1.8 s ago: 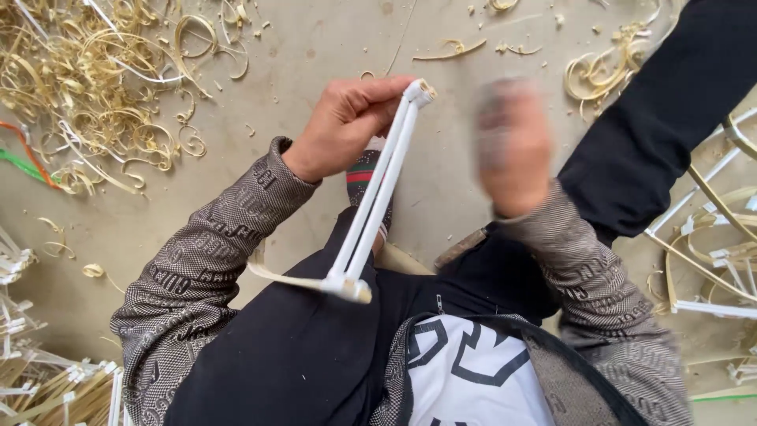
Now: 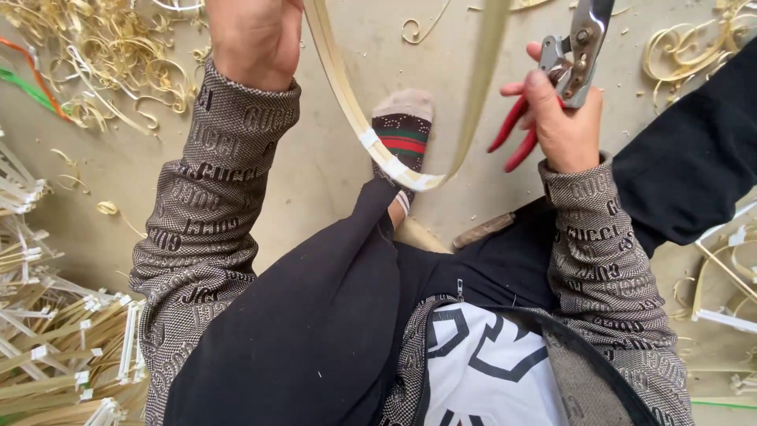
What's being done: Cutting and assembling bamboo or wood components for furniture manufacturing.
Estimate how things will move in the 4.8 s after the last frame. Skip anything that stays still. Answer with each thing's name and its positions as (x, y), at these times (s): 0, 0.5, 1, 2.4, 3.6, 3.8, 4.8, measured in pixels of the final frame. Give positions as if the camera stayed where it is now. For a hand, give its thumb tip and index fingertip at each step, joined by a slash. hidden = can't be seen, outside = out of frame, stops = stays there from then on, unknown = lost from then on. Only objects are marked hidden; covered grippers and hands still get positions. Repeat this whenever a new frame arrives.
red-handled pruning shears: (572, 69) (482, 89) (509, 53) stops
D-shaped bamboo frame with white crossbar: hidden hidden (406, 27) outside hidden hidden hidden
D-shaped bamboo frame with white crossbar: hidden hidden hidden outside (443, 22) (406, 30) (422, 7)
right hand: (535, 71)/(529, 50) (469, 123)/(485, 78) (457, 141)/(494, 72) outside (519, 159)/(502, 142) (501, 171)/(485, 149) (489, 119)/(488, 46)

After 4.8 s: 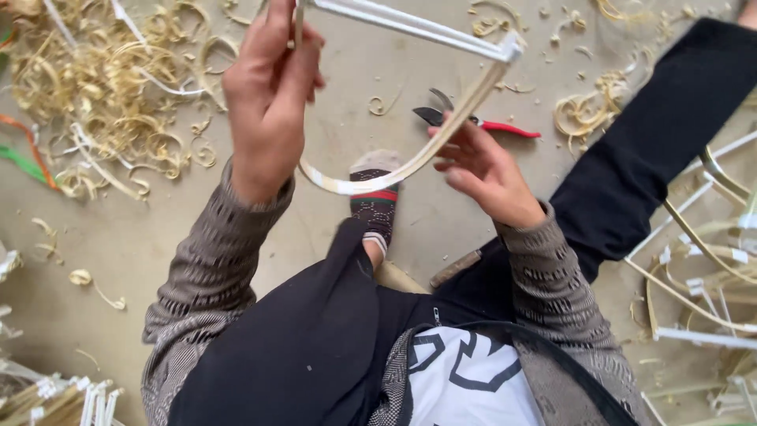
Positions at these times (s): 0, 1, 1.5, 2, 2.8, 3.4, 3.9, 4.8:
green-handled scissors: hidden hidden (613, 196) (613, 196) (617, 231) (460, 192) (465, 184) (461, 185)
D-shaped bamboo frame with white crossbar: (396, 95) (432, 181) (331, 112) (342, 104) (379, 76) (408, 80) (400, 68) (459, 77)
left hand: (310, 45)/(308, 4) (421, 115)/(450, 76) (296, 43)/(307, 49) unknown
right hand: (452, 173)/(445, 121) (442, 143)/(435, 137) (497, 226)/(498, 211) (542, 226)/(544, 207) (615, 230)/(615, 228) (521, 199)/(424, 232) (522, 186)/(430, 213) (516, 184)/(430, 215)

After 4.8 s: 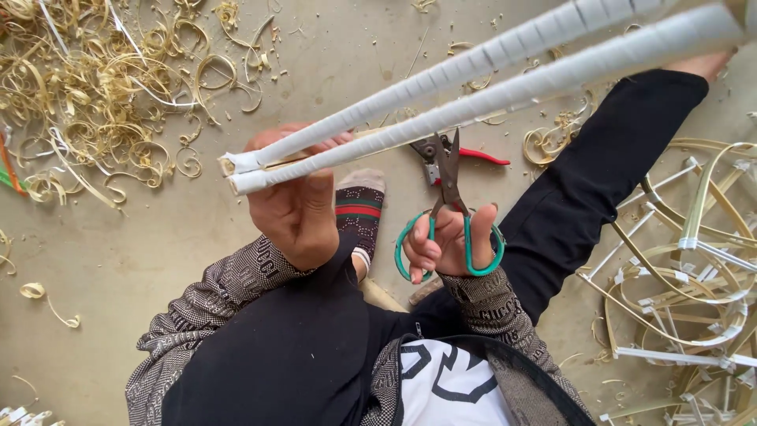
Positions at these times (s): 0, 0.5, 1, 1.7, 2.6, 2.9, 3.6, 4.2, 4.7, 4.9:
green-handled scissors: (450, 204) (458, 183) (473, 220) (527, 154) stops
D-shaped bamboo frame with white crossbar: (455, 101) (457, 113) (307, 141) (365, 182) (376, 197) (393, 205) (644, 189) hidden hidden hidden
left hand: (323, 165)/(311, 146) (328, 173)/(316, 151) (240, 70)/(233, 38) (364, 128)/(388, 98) (397, 147)/(408, 133) (392, 152)/(404, 136) (358, 138)/(356, 112) outside outside outside
right hand: (498, 206)/(419, 234) (501, 187)/(431, 212) (459, 222)/(453, 204) (383, 213)/(377, 192) (402, 192)/(400, 210) (403, 195)/(394, 198) (649, 255)/(639, 249) (662, 77)/(642, 69) (736, 102)/(710, 89) outside/(728, 94)

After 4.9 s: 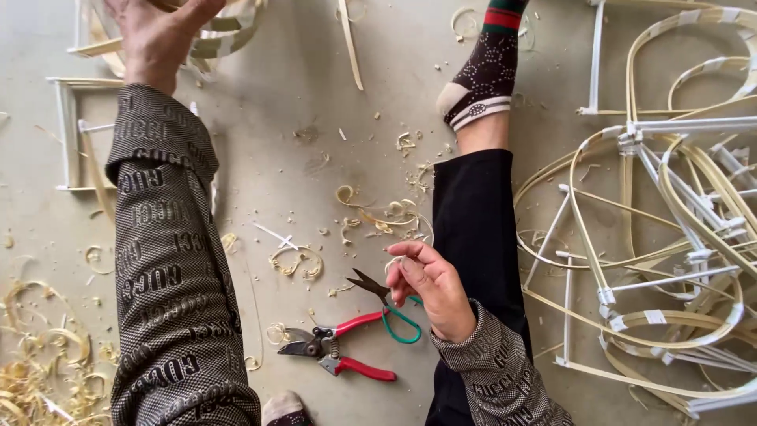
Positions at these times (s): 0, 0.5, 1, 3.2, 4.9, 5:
green-handled scissors: (388, 302) (388, 302) (388, 302) (388, 302) (419, 313) (413, 331)
bunch of D-shaped bamboo frames: (201, 21) (253, 146) (318, 241) outside stops
left hand: (210, 16)/outside (240, 241)/(151, 156) (201, 423)/(164, 371) (201, 372)/(170, 358) unknown
right hand: (406, 262)/(392, 254) (390, 262)/(382, 253) (371, 254)/(371, 253) (331, 241)/(337, 213) (403, 335)/(404, 322) (397, 356)/(396, 336)

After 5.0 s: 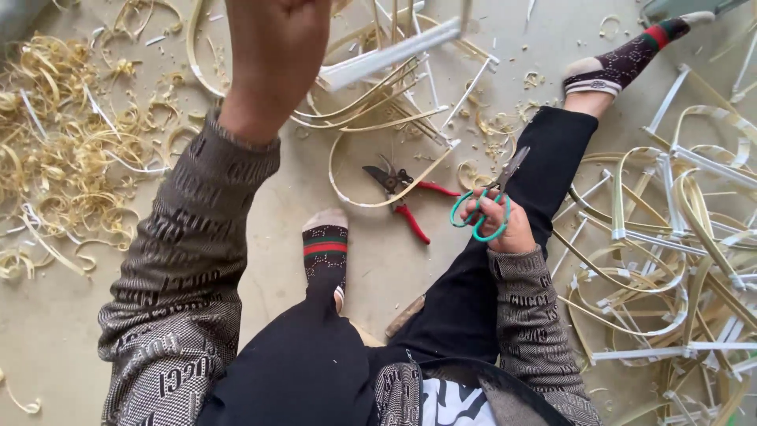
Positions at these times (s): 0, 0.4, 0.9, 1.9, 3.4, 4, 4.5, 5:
green-handled scissors: (493, 195) (535, 189) (480, 155) (440, 218) (459, 244) (457, 237) (469, 220) (490, 219)
D-shaped bamboo frame with white crossbar: (384, 35) (421, 122) (412, 204) (360, 172) (357, 210) (366, 228) (369, 202) (384, 227)
left hand: outside/(318, 18) (371, 64)/(393, 27) (413, 111)/(446, 97) (382, 213)/(404, 199) (340, 220)/(361, 220) (350, 236)/(369, 225) (353, 232)/(351, 246) (347, 244)/(360, 240)
right hand: (485, 200)/(478, 193) (553, 205)/(510, 185) (448, 174)/(464, 157) (481, 232)/(409, 236) (485, 261)/(442, 267) (475, 243)/(445, 262) (484, 240)/(452, 233) (481, 221)/(478, 235)

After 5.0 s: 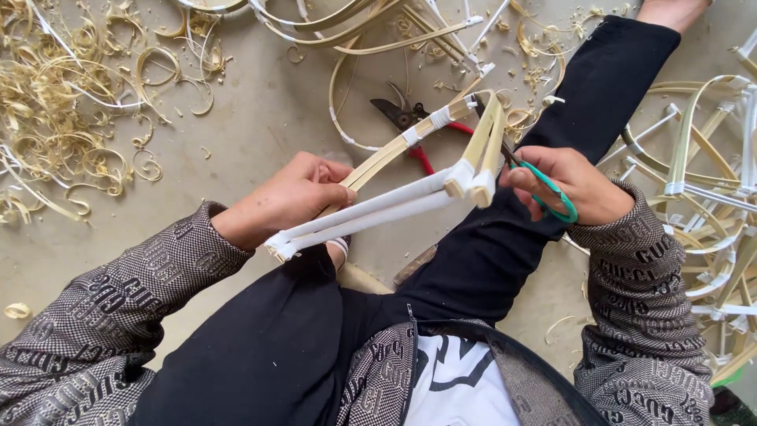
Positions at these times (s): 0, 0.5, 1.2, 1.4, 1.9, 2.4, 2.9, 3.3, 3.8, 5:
red-handled pruning shears: (412, 124) (412, 124) (412, 124) (412, 124) (412, 124) (412, 124) (412, 124) (412, 124) (412, 124) (465, 180)
green-handled scissors: (526, 174) (537, 123) (448, 156) (443, 159) (471, 204) (496, 162) (519, 92) stops
D-shaped bamboo frame with white crossbar: (396, 178) (382, 161) (400, 106) (394, 108) (398, 96) (329, 123) (287, 135) (373, 117) (360, 213) (331, 214)
left hand: (353, 197)/(369, 191) (349, 185)/(365, 154) (378, 152)/(410, 158) (372, 162)/(396, 171) (310, 68)/(305, 21) (312, 65)/(314, 20) (327, 84)/(338, 61) (293, 56)/(292, 12) (408, 157)/(434, 128) (367, 126)/(380, 127)
right hand: (514, 174)/(508, 188) (511, 151)/(493, 128) (419, 164)/(417, 159) (415, 170)/(416, 166) (416, 209)/(450, 187) (457, 163)/(475, 151) (475, 131)/(492, 102) (420, 158)/(411, 143) (405, 150)/(395, 145) (443, 191)/(460, 166)

